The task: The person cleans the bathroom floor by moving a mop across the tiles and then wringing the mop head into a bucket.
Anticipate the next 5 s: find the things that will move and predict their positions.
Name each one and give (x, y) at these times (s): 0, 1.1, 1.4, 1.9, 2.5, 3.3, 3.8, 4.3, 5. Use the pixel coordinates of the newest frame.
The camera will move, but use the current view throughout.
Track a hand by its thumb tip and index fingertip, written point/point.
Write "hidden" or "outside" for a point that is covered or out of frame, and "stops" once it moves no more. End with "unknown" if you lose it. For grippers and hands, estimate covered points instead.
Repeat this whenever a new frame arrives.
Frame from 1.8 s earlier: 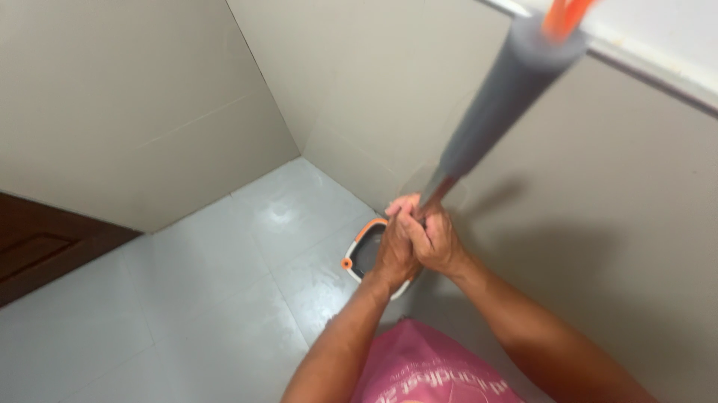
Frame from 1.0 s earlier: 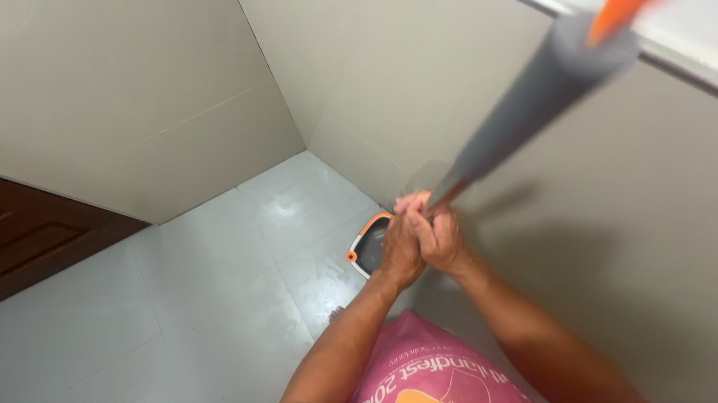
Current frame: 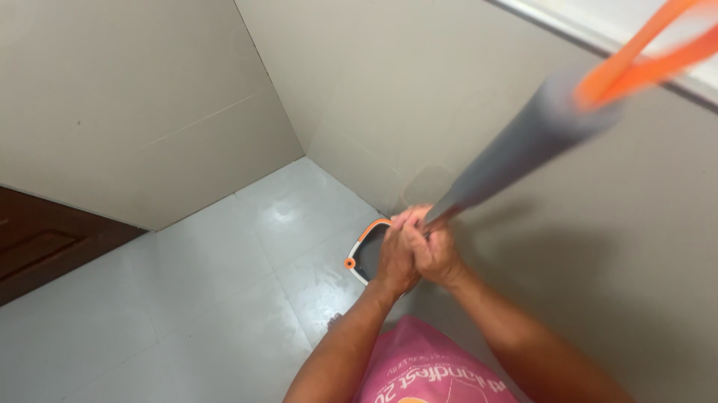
grey spin mop with orange loop: (426, 226) (418, 229) (415, 232) (425, 198) (418, 232) (417, 220) (413, 216) (413, 211) (408, 219)
left hand: (425, 243)/(417, 218) (427, 240)/(418, 216) (418, 241)/(413, 222) (437, 206)/(425, 187) (425, 239)/(421, 219) (434, 236)/(423, 216) (426, 225)/(420, 204) (431, 220)/(422, 198) (418, 220)/(414, 210)
right hand: (408, 226)/(406, 225) (403, 232)/(407, 228) (399, 236)/(403, 230) (408, 201)/(411, 197) (405, 235)/(407, 229) (404, 228)/(406, 226) (399, 222)/(404, 214) (400, 221)/(407, 221) (389, 223)/(397, 221)

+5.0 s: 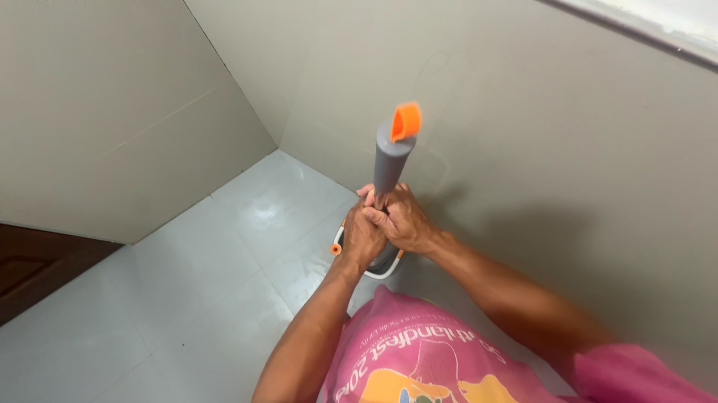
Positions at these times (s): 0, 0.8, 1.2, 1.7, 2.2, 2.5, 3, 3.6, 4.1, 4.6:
grey spin mop with orange loop: (380, 203) (380, 208) (386, 167) (382, 206) (391, 185) (397, 189) (385, 210) (391, 188) (386, 202) (394, 192)
left hand: (392, 203)/(387, 193) (396, 212)/(386, 195) (404, 179)/(389, 159) (399, 213)/(388, 199) (401, 194)/(392, 180) (407, 199)/(396, 171) (391, 219)/(389, 205) (403, 195)/(394, 174) (386, 211)/(388, 193) (403, 201)/(394, 183)
right hand: (360, 208)/(369, 205) (363, 211)/(370, 211) (368, 174)/(373, 181) (368, 211)/(373, 213) (371, 191)/(373, 188) (374, 193)/(376, 197) (370, 220)/(372, 216) (368, 187)/(369, 187) (368, 206)/(369, 204) (371, 192)/(373, 197)

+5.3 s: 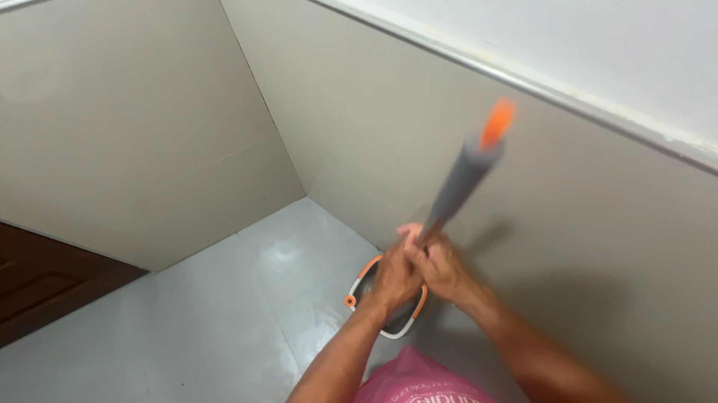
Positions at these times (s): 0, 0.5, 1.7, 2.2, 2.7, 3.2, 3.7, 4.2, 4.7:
grey spin mop with orange loop: (423, 242) (419, 237) (412, 247) (432, 196) (417, 262) (438, 211) (419, 265) (449, 202) (421, 260)
left hand: (429, 252)/(427, 238) (429, 248)/(428, 233) (420, 254)/(419, 242) (438, 215)/(434, 211) (425, 271)/(424, 250) (443, 228)/(435, 217) (427, 270)/(422, 246) (449, 225)/(441, 221) (426, 264)/(423, 239)
right hand: (406, 246)/(408, 245) (406, 237)/(404, 240) (397, 249)/(400, 249) (415, 198)/(410, 195) (402, 262)/(404, 263) (414, 216)/(407, 215) (401, 265)/(403, 267) (429, 210)/(421, 206) (405, 259)/(410, 262)

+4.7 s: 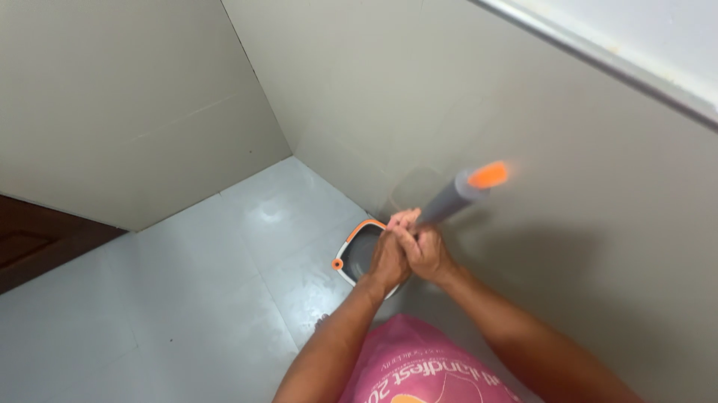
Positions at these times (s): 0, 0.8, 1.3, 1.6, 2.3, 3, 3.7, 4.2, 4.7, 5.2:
grey spin mop with orange loop: (414, 228) (407, 197) (401, 198) (394, 208) (310, 270) outside outside outside outside outside
left hand: (419, 233)/(416, 207) (404, 225)/(400, 219) (404, 214)/(399, 193) (397, 234)/(387, 218) (334, 280)/(319, 267) outside outside outside outside outside
right hand: (398, 227)/(402, 230) (391, 206)/(394, 191) (390, 202)/(388, 193) (387, 199)/(382, 190) (290, 273)/(278, 255) outside outside outside outside outside

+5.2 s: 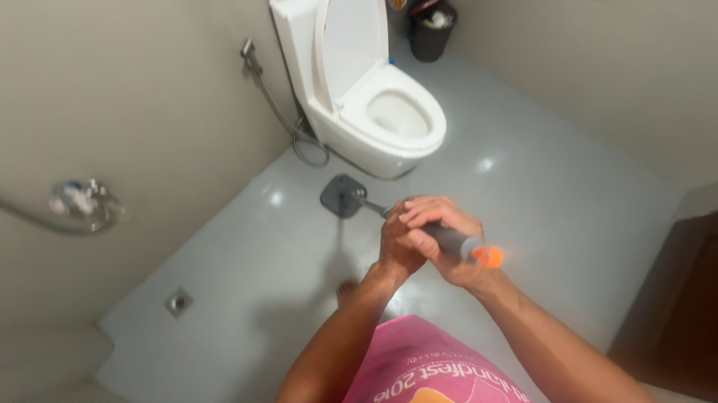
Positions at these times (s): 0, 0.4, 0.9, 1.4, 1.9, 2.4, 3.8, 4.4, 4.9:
grey spin mop with orange loop: (388, 214) (395, 228) (390, 226) (390, 227) (383, 229) (370, 218) (348, 232) (344, 222) (336, 224)
left hand: (437, 221)/(436, 211) (449, 262)/(448, 248) (436, 264)/(430, 251) (447, 258)/(447, 247) (439, 260)/(436, 246) (417, 247)/(413, 236) (417, 240)/(411, 227) (401, 240)/(394, 228) (405, 219)/(400, 209)
right hand: (410, 236)/(414, 227) (413, 287)/(413, 270) (407, 282)/(405, 280) (424, 292)/(417, 283) (418, 285)/(409, 282) (394, 263)/(387, 258) (399, 282)/(381, 269) (379, 260)/(368, 254) (373, 252)/(362, 254)

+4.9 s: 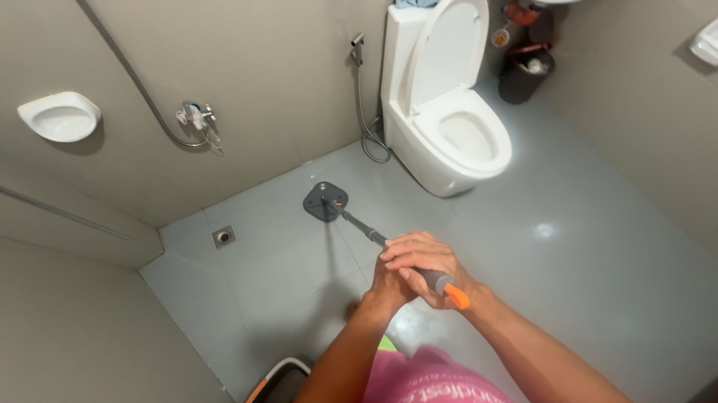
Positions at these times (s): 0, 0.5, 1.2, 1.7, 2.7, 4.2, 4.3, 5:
grey spin mop with orange loop: (375, 236) (363, 194) (371, 113) (372, 129) (356, 119) (361, 116) (358, 120) (356, 122)
left hand: (438, 255)/(436, 245) (413, 204)/(411, 198) (403, 111)/(402, 104) (393, 130)/(386, 122) (393, 113)/(379, 112) (396, 110)/(384, 109) (393, 115)/(379, 112) (388, 116)/(371, 109)
right hand: (402, 270)/(392, 267) (392, 205)/(382, 202) (392, 112)/(389, 111) (399, 112)/(396, 115) (398, 122)/(384, 121) (411, 102)/(404, 102) (407, 107)/(402, 109) (406, 105)/(397, 105)

